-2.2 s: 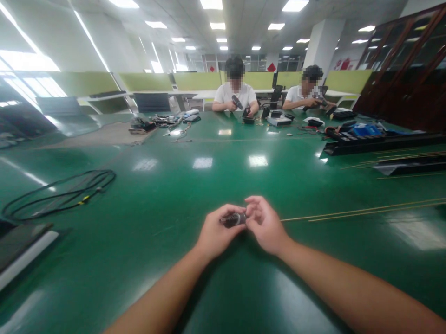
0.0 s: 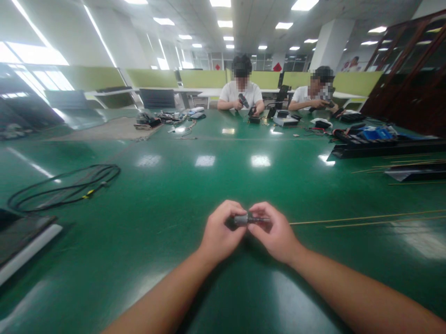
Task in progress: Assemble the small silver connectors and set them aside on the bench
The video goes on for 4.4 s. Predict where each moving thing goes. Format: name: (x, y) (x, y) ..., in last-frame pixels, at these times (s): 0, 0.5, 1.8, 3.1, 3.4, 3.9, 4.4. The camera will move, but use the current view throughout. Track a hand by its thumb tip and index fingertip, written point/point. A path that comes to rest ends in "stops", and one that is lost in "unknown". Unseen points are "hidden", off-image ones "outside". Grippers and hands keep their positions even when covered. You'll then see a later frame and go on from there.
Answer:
small silver connector: (245, 220) (246, 216) (246, 219) (245, 218) (245, 217) (243, 215) (240, 212)
left hand: (246, 222)/(246, 219) (253, 224)/(247, 212) (253, 229)/(249, 215) (252, 227)/(248, 213) (252, 226)/(247, 213) (251, 224)/(245, 211) (248, 219)/(243, 208)
right hand: (250, 225)/(250, 214) (255, 224)/(255, 211) (254, 220)/(253, 221) (256, 220)/(256, 220) (256, 220)/(257, 220) (255, 218)/(258, 217) (259, 211)/(259, 214)

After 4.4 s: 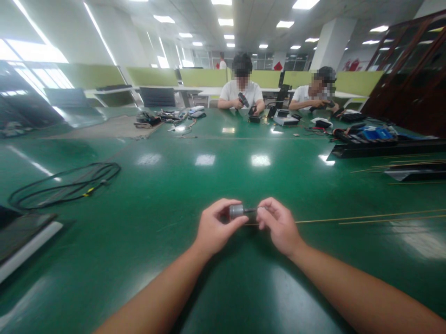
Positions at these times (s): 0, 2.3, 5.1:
right hand: (258, 209)/(259, 213) (264, 204)/(262, 219) (234, 261)/(238, 255)

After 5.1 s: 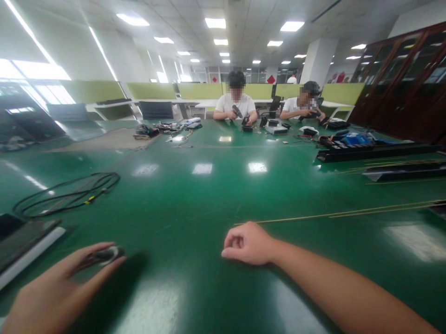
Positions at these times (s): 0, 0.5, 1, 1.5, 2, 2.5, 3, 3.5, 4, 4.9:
right hand: (222, 257)/(226, 252) (222, 258)/(227, 254) (223, 259)/(227, 256) (223, 260)/(227, 257) (225, 244)/(231, 247) (234, 233)/(232, 219) (234, 231)/(230, 221) (232, 231)/(230, 226) stops

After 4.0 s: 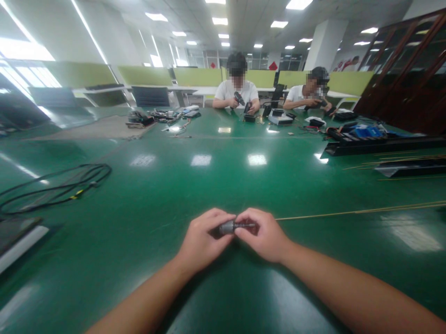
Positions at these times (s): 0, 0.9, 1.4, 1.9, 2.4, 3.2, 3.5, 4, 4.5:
small silver connector: (229, 227) (228, 227) (227, 226) (226, 226) (224, 223) (222, 221) (221, 221) (221, 219) (219, 217)
left hand: (232, 230)/(238, 222) (231, 229)/(237, 220) (230, 228)/(236, 219) (229, 228)/(234, 218) (226, 226)/(232, 216) (225, 224)/(230, 214) (224, 224)/(229, 213) (224, 222)/(228, 213) (222, 221)/(226, 211)
right hand: (238, 231)/(236, 228) (237, 231)/(237, 229) (238, 230)/(238, 229) (237, 230)/(237, 227) (238, 227)/(239, 225) (240, 224)/(241, 223) (241, 223)/(242, 222) stops

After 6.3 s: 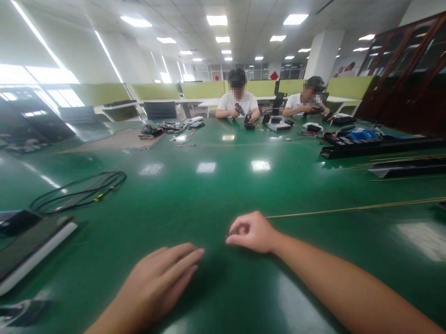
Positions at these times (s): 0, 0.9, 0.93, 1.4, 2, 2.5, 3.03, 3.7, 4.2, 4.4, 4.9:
small silver connector: hidden hidden hidden hidden (187, 217) (222, 217) (224, 219) (226, 215) (227, 215) (226, 214) (226, 209)
right hand: (226, 243)/(230, 239) (224, 246)/(226, 238) (224, 247)/(226, 238) (225, 248)/(227, 240) (228, 233)/(228, 234) (234, 222)/(234, 229) (232, 225)/(236, 229) (231, 225)/(238, 231) (232, 225)/(238, 230) (231, 223)/(238, 229) (238, 211)/(238, 219)

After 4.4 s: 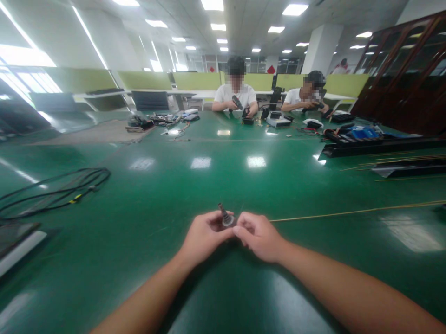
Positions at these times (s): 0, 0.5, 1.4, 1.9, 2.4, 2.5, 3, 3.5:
left hand: (240, 229)/(236, 219) (234, 221)/(232, 205) (235, 224)/(234, 214) (238, 228)/(235, 215) stops
right hand: (234, 229)/(241, 236) (241, 216)/(241, 224) (240, 226)/(239, 213) (238, 228)/(238, 219) (238, 227)/(238, 222) stops

